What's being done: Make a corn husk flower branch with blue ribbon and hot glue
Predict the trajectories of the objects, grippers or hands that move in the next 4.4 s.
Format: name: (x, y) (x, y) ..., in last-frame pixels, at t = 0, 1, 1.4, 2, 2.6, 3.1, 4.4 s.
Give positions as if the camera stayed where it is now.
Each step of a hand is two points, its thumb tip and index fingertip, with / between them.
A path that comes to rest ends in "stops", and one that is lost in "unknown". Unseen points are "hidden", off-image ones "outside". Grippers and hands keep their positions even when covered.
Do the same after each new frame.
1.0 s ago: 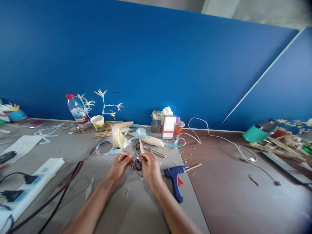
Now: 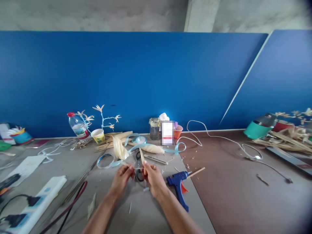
right hand: (144, 161)/(146, 175) (141, 167)/(139, 172) (140, 164)/(143, 177) (142, 166)/(140, 162) (144, 170)/(140, 169) (144, 161)/(144, 174) (139, 170)/(138, 176)

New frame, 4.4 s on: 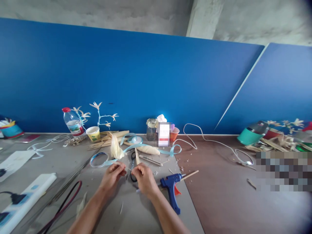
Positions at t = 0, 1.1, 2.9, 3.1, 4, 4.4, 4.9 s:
left hand: (125, 165)/(124, 169) (128, 167)/(129, 172) (132, 174)/(131, 179) (134, 177)/(134, 181) (129, 169)/(127, 176) (128, 167)/(124, 175) (132, 175)/(133, 176)
right hand: (134, 170)/(132, 177) (137, 174)/(134, 175) (131, 169)/(136, 178) (130, 170)/(136, 179) (131, 172)/(131, 175) (133, 172)/(135, 180) (134, 170)/(137, 181)

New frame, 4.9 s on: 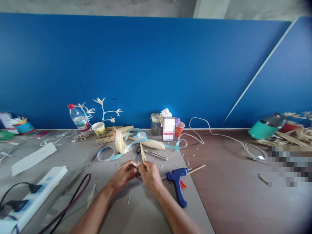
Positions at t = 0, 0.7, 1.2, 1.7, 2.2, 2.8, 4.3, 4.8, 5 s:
thin wire stem with corn husk strip and blue ribbon: (137, 166) (134, 167) (132, 163) (132, 161) (134, 162) (138, 166) (133, 163) stops
left hand: (138, 169)/(139, 170) (135, 166)/(136, 170) (128, 158)/(128, 160) (127, 157)/(126, 160) (128, 160)/(128, 164) (140, 167)/(139, 172) (127, 157)/(127, 159) stops
right hand: (140, 164)/(143, 175) (135, 168)/(132, 168) (143, 160)/(143, 166) (147, 158)/(147, 167) (147, 156)/(148, 169) (140, 161)/(142, 173) (141, 160)/(144, 170) (144, 156)/(147, 169) (145, 156)/(148, 168)

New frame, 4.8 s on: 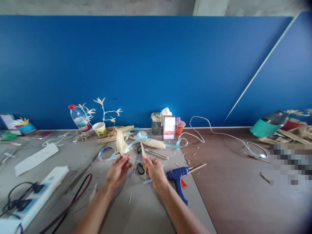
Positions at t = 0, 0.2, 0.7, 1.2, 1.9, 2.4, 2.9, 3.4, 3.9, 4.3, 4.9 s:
thin wire stem with corn husk strip and blue ribbon: (133, 161) (133, 160) (134, 162) (128, 163) (121, 168) (128, 169) (133, 167) (135, 162) (137, 164) (137, 164) (137, 166)
left hand: (128, 156)/(127, 158) (128, 157)/(127, 159) (132, 158)/(130, 164) (125, 154)/(123, 159) (127, 155)/(125, 161) (134, 158)/(130, 164) (133, 158)/(131, 162) (128, 159)/(128, 163) (140, 166)/(137, 171) (142, 170)/(138, 175) (138, 169)/(139, 174)
right hand: (144, 155)/(147, 168) (145, 155)/(148, 167) (143, 156)/(143, 169) (132, 174)/(129, 162) (129, 177)/(132, 159) (127, 178)/(124, 180) (136, 165)/(138, 170) (144, 158)/(148, 166) (139, 162)/(141, 170) (140, 162)/(142, 169) (138, 167)/(135, 166)

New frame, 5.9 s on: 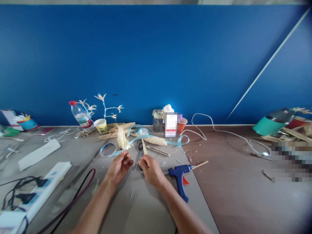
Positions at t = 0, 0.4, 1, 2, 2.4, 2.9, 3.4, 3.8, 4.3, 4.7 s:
thin wire stem with corn husk strip and blue ribbon: (135, 163) (131, 164) (134, 164) (135, 165) (137, 164) (137, 163) (141, 162) (143, 162) (149, 160) (150, 159)
left hand: (127, 152)/(126, 155) (128, 151)/(125, 157) (133, 155)/(132, 160) (129, 153)/(127, 160) (137, 161)/(135, 167) (138, 160)/(134, 164) (137, 158)/(137, 153) (137, 157)/(139, 154) (133, 155)/(136, 154) (133, 155)/(133, 151)
right hand: (140, 161)/(141, 167) (136, 168)/(136, 174) (134, 171)/(135, 176) (138, 165)/(139, 170) (138, 165)/(138, 171) (139, 163)/(139, 168) (136, 164)/(134, 163) (140, 161)/(138, 165) (145, 157)/(144, 160) (147, 155)/(146, 158)

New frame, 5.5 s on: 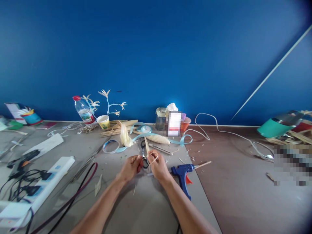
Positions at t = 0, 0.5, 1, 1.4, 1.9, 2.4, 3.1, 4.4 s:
thin wire stem with corn husk strip and blue ribbon: (153, 159) (153, 159) (161, 156) (153, 160) (153, 160) (155, 158) (152, 160) (158, 156)
left hand: (142, 155)/(141, 167) (141, 154)/(145, 164) (144, 160)/(142, 166) (141, 154)/(146, 164) (145, 163)/(142, 167) (146, 162)/(142, 165) (146, 163)/(142, 162) (145, 160)/(142, 155)
right hand: (149, 154)/(148, 157) (149, 153)/(149, 155) (155, 150)/(155, 153) (148, 154)/(148, 156) (147, 155)/(147, 156) (151, 152)/(151, 154) (146, 155)/(146, 158) (153, 150)/(156, 156)

